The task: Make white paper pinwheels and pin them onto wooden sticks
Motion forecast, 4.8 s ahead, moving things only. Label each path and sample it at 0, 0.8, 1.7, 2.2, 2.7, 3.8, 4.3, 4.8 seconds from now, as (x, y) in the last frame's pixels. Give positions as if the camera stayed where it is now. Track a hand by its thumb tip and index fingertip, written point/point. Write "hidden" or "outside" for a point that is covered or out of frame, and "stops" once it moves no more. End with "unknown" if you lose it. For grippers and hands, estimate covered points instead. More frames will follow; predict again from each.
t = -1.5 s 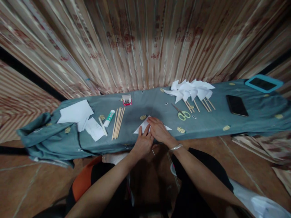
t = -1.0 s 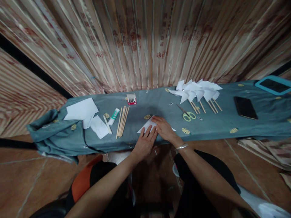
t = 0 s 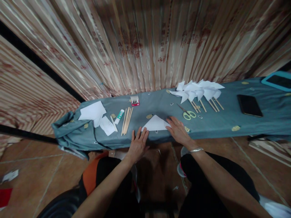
white paper square: (156, 124) (156, 123) (160, 116) (158, 114) (162, 113) (148, 96) (142, 98) (145, 98)
green-handled scissors: (186, 113) (186, 113) (186, 113) (186, 113) (186, 111) (169, 116) (162, 123) (163, 124)
left hand: (148, 145)/(148, 131) (147, 144)/(148, 131) (145, 136)/(139, 123) (142, 113)/(149, 115) (152, 114)/(153, 113) (140, 99)/(137, 98) (134, 101)/(132, 100) (138, 102)/(136, 100)
right hand: (167, 126)/(165, 120) (167, 125)/(165, 122) (166, 118)/(167, 118) (170, 120)/(170, 119) (191, 114)/(189, 110) (173, 116)/(170, 117) (164, 124)/(161, 124) (163, 127)/(157, 125)

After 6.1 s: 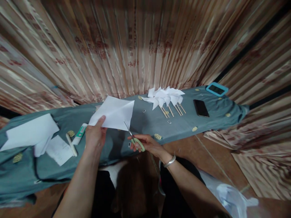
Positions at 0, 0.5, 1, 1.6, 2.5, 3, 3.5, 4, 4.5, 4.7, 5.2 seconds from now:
white paper square: (115, 113) (108, 114) (109, 112) (110, 112) (112, 112) (112, 112) (112, 111) (112, 112) (117, 113) (117, 113) (120, 115)
green-handled scissors: (133, 138) (125, 139) (124, 140) (124, 141) (125, 140) (124, 140) (124, 141) (124, 141) (125, 140) stops
left hand: (105, 116)/(101, 113) (98, 115)/(95, 114) (99, 116)/(96, 115) (100, 116)/(98, 115) (101, 116)/(98, 115) (102, 116)/(99, 115) (102, 116)/(98, 114) (102, 116)/(99, 115) (107, 118)/(105, 117) (107, 118)/(105, 117) (110, 119)/(108, 118)
right hand: (132, 146)/(127, 141) (127, 146)/(121, 142) (129, 146)/(123, 143) (128, 146)/(122, 143) (129, 145)/(123, 143) (128, 146)/(123, 143) (127, 147)/(123, 142) (125, 147)/(123, 143) (126, 144)/(124, 142) stops

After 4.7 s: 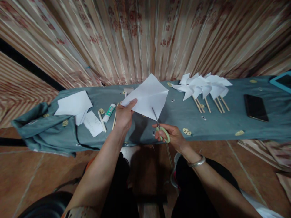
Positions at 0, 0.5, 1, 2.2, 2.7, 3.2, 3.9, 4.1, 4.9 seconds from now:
white paper square: (149, 96) (152, 98) (154, 100) (154, 102) (154, 101) (153, 101) (147, 106) (156, 115) (171, 106)
green-handled scissors: (159, 126) (160, 126) (161, 125) (161, 126) (161, 126) (160, 127) (188, 118) (187, 115) (187, 108)
left hand: (139, 99)/(136, 98) (142, 101)/(139, 99) (144, 102)/(140, 101) (145, 104)/(142, 103) (146, 104)/(141, 103) (144, 103)/(140, 101) (138, 105)/(135, 102) (147, 112)/(145, 109) (174, 127)/(166, 113)
right hand: (157, 132)/(152, 127) (158, 130)/(153, 128) (158, 129)/(155, 130) (158, 129)/(158, 132) (156, 130)/(156, 131) (157, 131)/(155, 132) (184, 124)/(177, 119) (177, 120)/(179, 112) (175, 111)/(178, 108)

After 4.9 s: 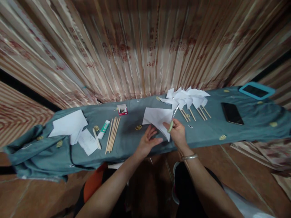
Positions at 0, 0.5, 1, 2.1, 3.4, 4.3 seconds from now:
white paper square: (159, 119) (150, 120) (145, 118) (135, 111) (137, 113) (139, 113)
green-handled scissors: (172, 120) (167, 120) (161, 125) (151, 143) (151, 142) (151, 141)
left hand: (162, 139)/(156, 126) (151, 128)/(147, 123) (145, 124)/(141, 119) (138, 118)/(135, 117) (138, 120)/(136, 119) (140, 120)/(137, 120)
right hand: (162, 124)/(166, 121) (157, 124)/(160, 122) (153, 128)/(155, 126) (145, 148)/(146, 149) (145, 147)/(147, 146) (146, 147)/(148, 145)

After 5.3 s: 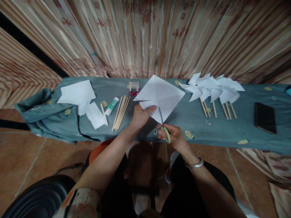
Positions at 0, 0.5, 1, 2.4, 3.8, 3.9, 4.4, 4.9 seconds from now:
white paper square: (158, 99) (158, 100) (159, 101) (149, 91) (174, 104) (170, 105) (157, 98) (153, 95)
green-handled scissors: (163, 127) (164, 127) (164, 127) (167, 130) (200, 111) (195, 112) (180, 119) (167, 130)
left hand: (156, 107)/(153, 106) (157, 108)/(154, 105) (158, 109)/(155, 108) (147, 100)/(144, 95) (167, 110)/(164, 112) (164, 109)/(163, 108) (150, 99)/(150, 97) (146, 96)/(145, 94)
right hand: (156, 131)/(157, 129) (157, 131)/(156, 130) (156, 131)/(158, 130) (162, 137)/(161, 135) (185, 110)/(189, 110) (182, 111)/(184, 110) (174, 117)/(170, 118) (162, 133)/(158, 133)

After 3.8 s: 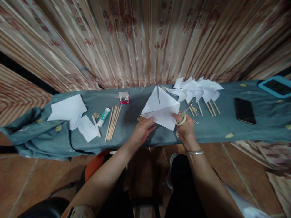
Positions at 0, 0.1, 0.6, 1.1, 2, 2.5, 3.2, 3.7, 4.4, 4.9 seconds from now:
white paper square: (161, 109) (157, 110) (146, 105) (141, 103) (143, 105) (143, 104) (142, 104) (141, 104) (144, 105) (146, 106)
green-handled scissors: (185, 113) (180, 115) (167, 122) (157, 134) (157, 134) stops
left hand: (154, 116)/(153, 117) (152, 115)/(151, 114) (138, 107)/(139, 105) (134, 105)/(134, 102) (135, 106)/(136, 102) (135, 107)/(136, 103) (134, 107)/(134, 102) (133, 106)/(135, 103) (135, 107)/(136, 104) (137, 109)/(139, 106)
right hand: (171, 114)/(175, 113) (169, 115)/(171, 114) (162, 121)/(160, 123) (152, 138)/(149, 138) (151, 139)/(149, 138) (151, 139)/(149, 138) (151, 141)/(150, 139) (150, 141)/(150, 139) (150, 140)/(152, 137) (151, 139)/(151, 136)

